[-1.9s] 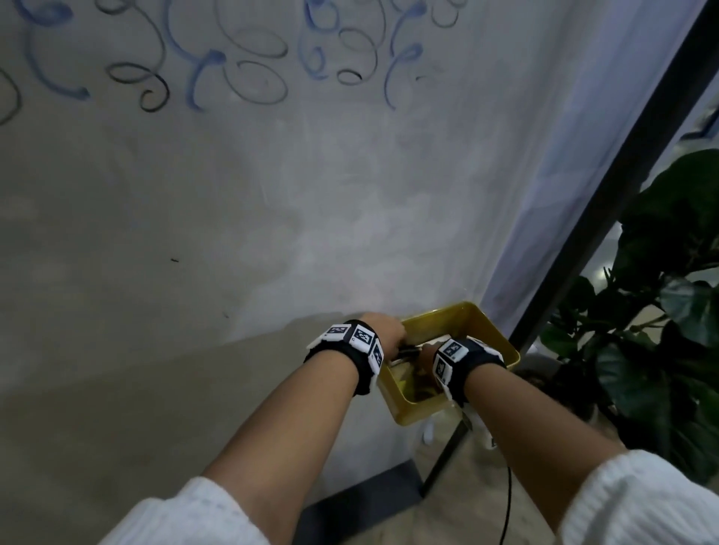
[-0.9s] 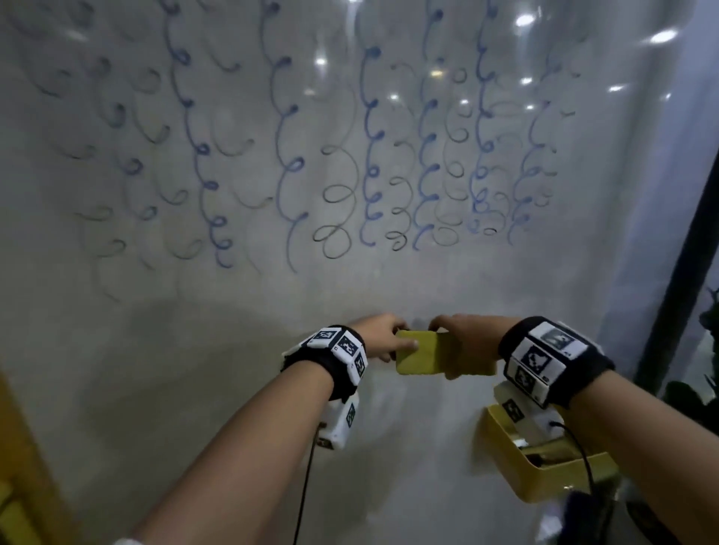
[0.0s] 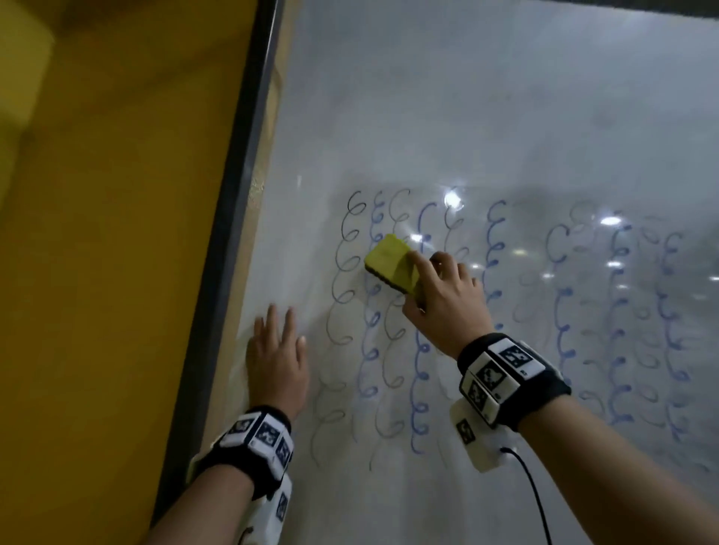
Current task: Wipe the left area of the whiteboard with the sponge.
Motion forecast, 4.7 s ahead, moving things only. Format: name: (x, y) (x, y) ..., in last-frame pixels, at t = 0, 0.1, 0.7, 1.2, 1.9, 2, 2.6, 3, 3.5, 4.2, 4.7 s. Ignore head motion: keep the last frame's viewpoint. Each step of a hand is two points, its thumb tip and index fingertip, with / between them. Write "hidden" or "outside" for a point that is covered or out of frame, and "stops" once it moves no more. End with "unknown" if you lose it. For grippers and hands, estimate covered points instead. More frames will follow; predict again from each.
yellow sponge: (398, 265) (392, 236) (389, 197) (364, 222) (381, 224) (389, 219) (379, 228) (365, 249) (372, 245) (378, 237) (403, 215)
left hand: (305, 334)/(292, 309) (301, 345)/(285, 314) (299, 349)/(286, 322) (296, 352)/(280, 321) (296, 352)/(281, 320) (297, 353)/(281, 320) (297, 353)/(283, 320) (298, 355)/(283, 322) (298, 354)/(282, 321) (300, 353)/(285, 324) (311, 333)/(303, 301)
right hand: (405, 300)/(413, 260) (400, 267)/(408, 225) (388, 224)/(392, 192) (374, 252)/(368, 215) (384, 252)/(386, 215) (384, 250)/(390, 215) (372, 260)/(379, 223) (368, 281)/(368, 239) (366, 278)/(374, 238) (373, 268)/(381, 230) (395, 241)/(406, 207)

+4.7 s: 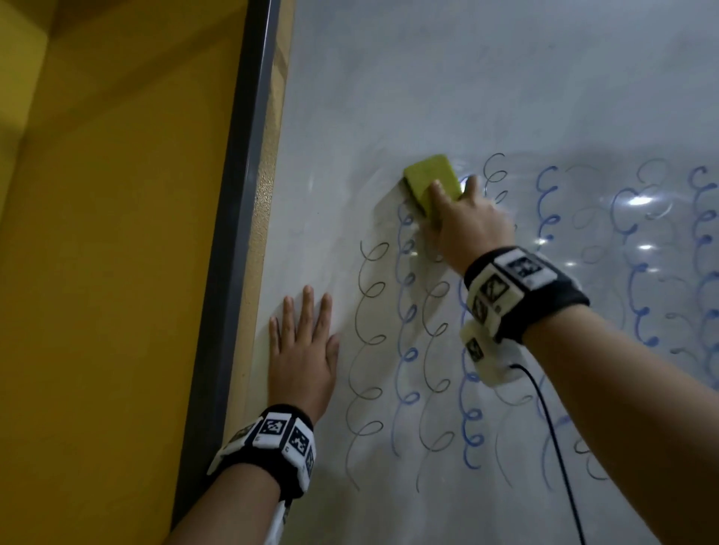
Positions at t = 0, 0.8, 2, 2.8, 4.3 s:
yellow sponge: (435, 188) (411, 207) (384, 251) (395, 248) (393, 290)
left hand: (336, 333)/(324, 297) (334, 333)/(320, 297) (334, 333)/(323, 300) (333, 351)/(315, 320) (333, 356)/(311, 319)
right hand: (427, 219)/(437, 179) (410, 238)/(414, 195) (392, 287)/(380, 240) (399, 288)/(394, 239) (403, 332)/(391, 280)

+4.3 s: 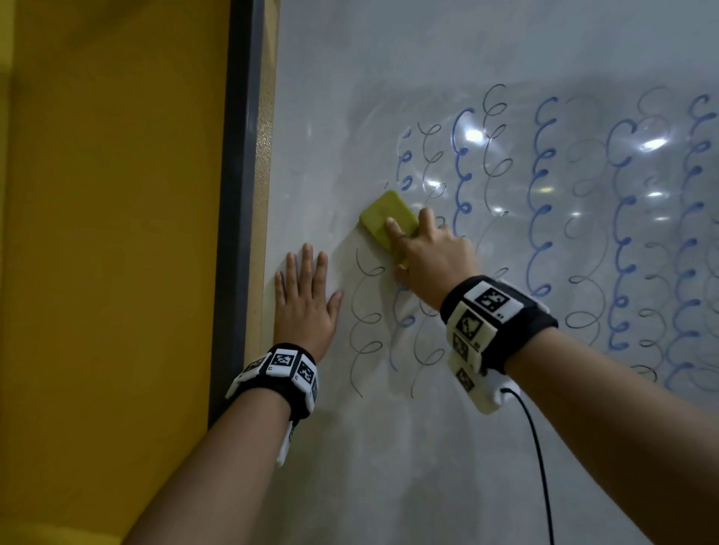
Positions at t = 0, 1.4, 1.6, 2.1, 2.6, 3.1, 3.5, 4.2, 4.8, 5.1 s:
yellow sponge: (392, 224) (398, 231) (423, 186) (392, 201) (425, 154) (403, 155) (433, 142) (430, 148) (416, 116) (434, 135)
left hand: (337, 286)/(316, 254) (341, 294)/(316, 263) (339, 294)/(315, 259) (352, 273)/(327, 252) (350, 275)/(325, 246) (349, 274)/(326, 250) (344, 285)/(323, 257) stops
right hand: (400, 263)/(390, 215) (410, 263)/(393, 218) (425, 222)/(422, 174) (402, 237)/(386, 187) (420, 191)/(426, 140) (402, 189)/(402, 140) (422, 176)/(433, 128) (417, 186)/(430, 134) (410, 151)/(416, 102) (422, 173)/(431, 122)

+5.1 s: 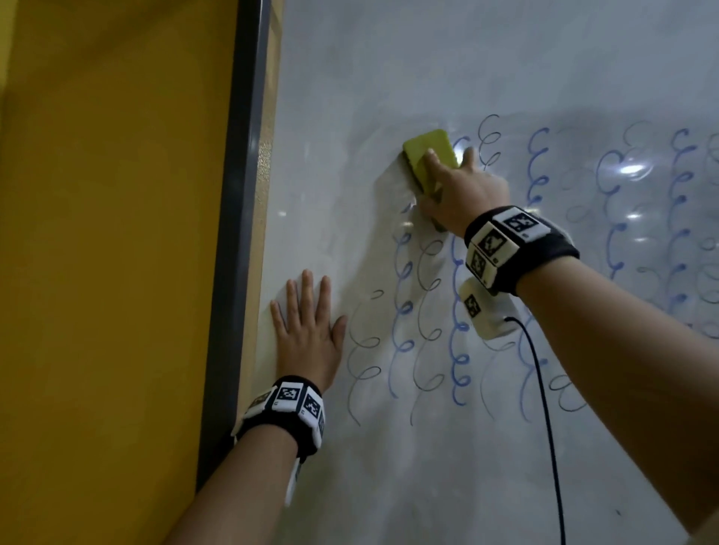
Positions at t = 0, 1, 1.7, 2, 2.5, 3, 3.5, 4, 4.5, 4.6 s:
yellow sponge: (433, 161) (437, 190) (399, 232) (415, 239) (438, 223) (437, 224) (436, 234) (432, 243) (407, 265) (412, 253)
right hand: (421, 197)/(430, 148) (421, 224)/(436, 172) (397, 269)/(395, 218) (412, 278)/(410, 228) (430, 260)/(439, 208) (432, 260)/(436, 210) (421, 270)/(435, 219) (419, 282)/(430, 231) (431, 292)/(405, 254) (432, 278)/(409, 240)

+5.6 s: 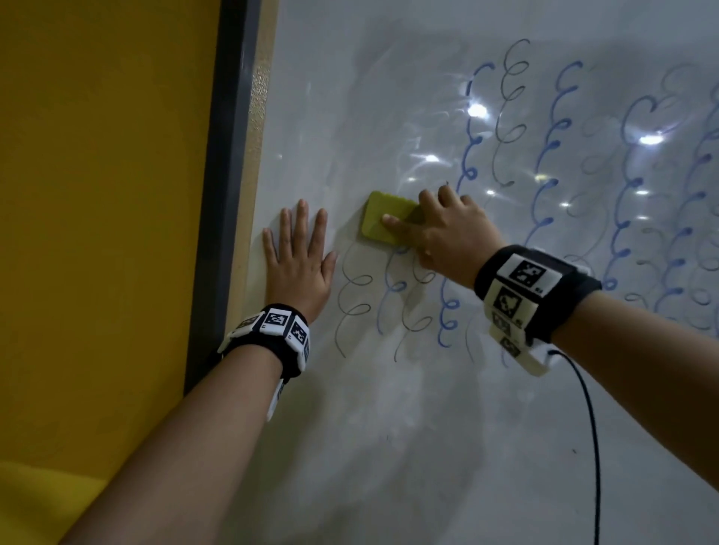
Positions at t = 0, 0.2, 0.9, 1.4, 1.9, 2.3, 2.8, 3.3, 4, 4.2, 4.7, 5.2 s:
yellow sponge: (394, 221) (389, 228) (376, 261) (375, 244) (373, 276) (393, 259) (431, 207) (428, 231) (441, 177) (422, 228) (397, 184) (434, 240)
right hand: (425, 251)/(394, 211) (419, 269)/(393, 227) (418, 315)/(386, 273) (407, 288)/(375, 247) (414, 328)/(380, 292) (437, 307)/(399, 268) (447, 242)/(428, 187) (429, 291)/(427, 236) (421, 221)/(443, 162) (410, 269)/(423, 211) (395, 229)/(394, 168) (429, 290)/(429, 233)

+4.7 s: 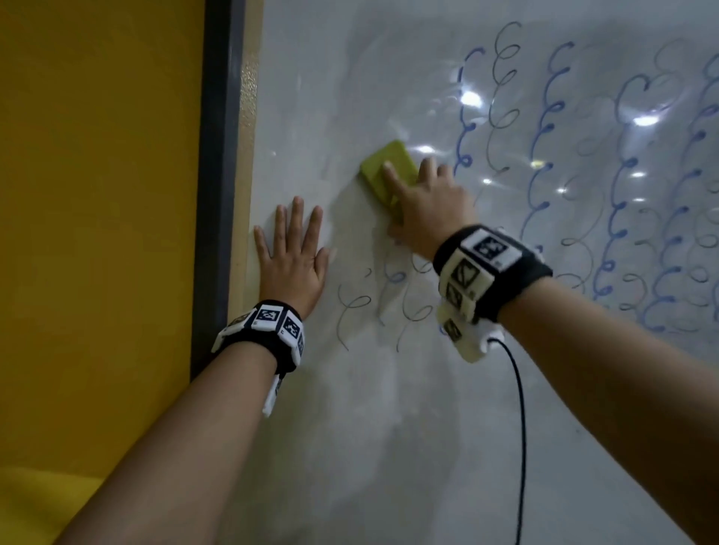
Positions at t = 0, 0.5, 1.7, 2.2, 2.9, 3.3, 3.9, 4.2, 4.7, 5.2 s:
yellow sponge: (392, 175) (432, 230) (435, 254) (440, 277) (396, 279) (370, 302) (360, 298) (363, 313) (369, 318) (391, 330)
right hand: (392, 221)/(389, 159) (428, 280)/(426, 223) (454, 325)/(440, 266) (458, 348)/(441, 288) (415, 352)/(392, 295) (400, 356)/(367, 311) (387, 356)/(353, 313) (393, 365)/(357, 326) (401, 379)/(368, 328) (425, 379)/(388, 336)

